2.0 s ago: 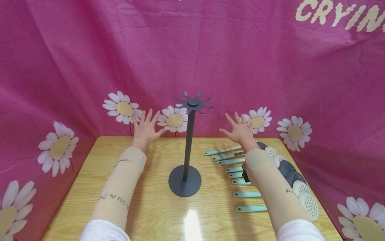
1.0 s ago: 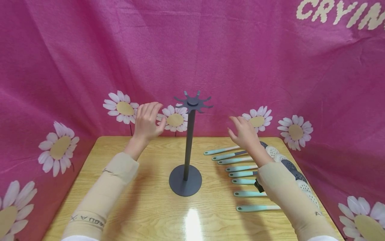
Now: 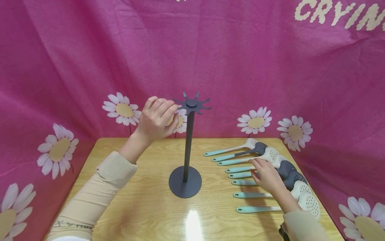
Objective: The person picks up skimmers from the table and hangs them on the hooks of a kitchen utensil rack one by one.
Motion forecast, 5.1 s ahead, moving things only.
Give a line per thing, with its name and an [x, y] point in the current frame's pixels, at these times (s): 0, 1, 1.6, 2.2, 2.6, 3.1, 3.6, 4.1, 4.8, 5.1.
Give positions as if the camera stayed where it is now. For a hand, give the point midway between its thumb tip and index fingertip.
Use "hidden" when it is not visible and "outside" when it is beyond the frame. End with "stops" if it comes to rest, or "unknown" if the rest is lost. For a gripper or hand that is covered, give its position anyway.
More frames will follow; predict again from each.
white skimmer with mint handle: [280, 208] [284, 208] [284, 208] [286, 198] [283, 176] [265, 150] [250, 136] [235, 127] [225, 125] [224, 126]
right hand: [248, 163] [252, 204] [253, 206] [259, 191] [258, 167] [248, 140] [237, 123] [226, 113] [218, 110] [217, 111]

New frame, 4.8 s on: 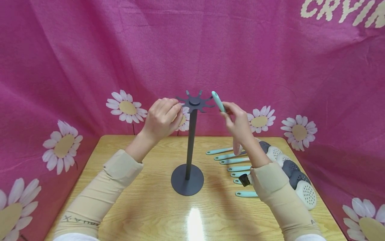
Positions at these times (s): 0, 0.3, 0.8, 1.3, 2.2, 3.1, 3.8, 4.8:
white skimmer with mint handle: [229, 124] [227, 125] [222, 129] [214, 132] [206, 135] stops
right hand: [221, 109] [220, 109] [215, 113] [210, 116] [206, 118] [204, 119] [210, 124] [243, 163]

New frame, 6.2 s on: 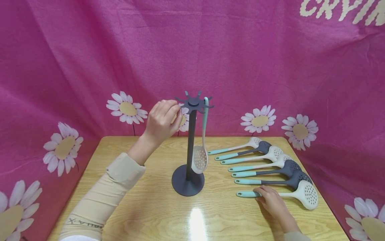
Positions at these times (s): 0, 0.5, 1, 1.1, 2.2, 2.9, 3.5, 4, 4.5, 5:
white skimmer with mint handle: [282, 195] [282, 195] [283, 193] [284, 192] [278, 166] [258, 146] [236, 139] [225, 139] [222, 140] [217, 142]
right hand: [254, 191] [254, 191] [256, 187] [257, 186] [260, 155] [246, 134] [232, 123] [222, 123] [217, 123] [213, 124]

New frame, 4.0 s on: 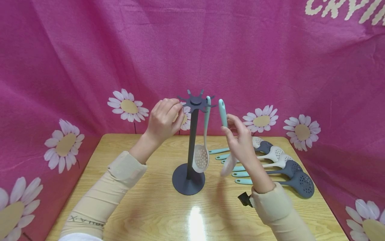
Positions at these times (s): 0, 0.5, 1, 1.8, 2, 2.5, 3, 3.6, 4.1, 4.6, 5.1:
white skimmer with mint handle: [228, 139] [224, 140] [219, 141] [212, 141] stops
right hand: [224, 122] [220, 123] [215, 124] [210, 124] [209, 124] [209, 125] [211, 125] [228, 132] [240, 146] [253, 160] [253, 173]

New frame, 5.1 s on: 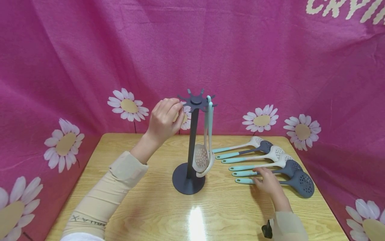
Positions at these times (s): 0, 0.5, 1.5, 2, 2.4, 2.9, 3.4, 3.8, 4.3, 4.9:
dark gray skimmer with mint handle: [279, 182] [279, 182] [279, 182] [279, 182] [279, 178] [274, 169] [264, 159] [256, 157] [241, 153] [219, 150]
right hand: [253, 172] [253, 179] [254, 179] [256, 179] [258, 173] [256, 162] [252, 148] [249, 142] [236, 140] [216, 137]

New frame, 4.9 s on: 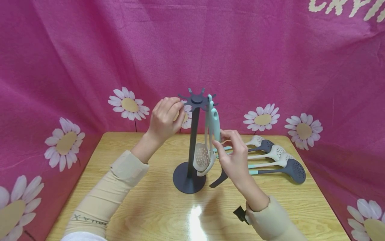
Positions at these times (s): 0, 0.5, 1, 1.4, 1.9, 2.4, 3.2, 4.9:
dark gray skimmer with mint handle: [220, 150] [213, 149] [208, 149] [205, 147] [203, 144] stops
left hand: [186, 106] [186, 107] [186, 107] [186, 107] [186, 107] [186, 107] [180, 119] unknown
right hand: [217, 136] [211, 135] [207, 135] [205, 134] [204, 133] [204, 133] [227, 140] [202, 179]

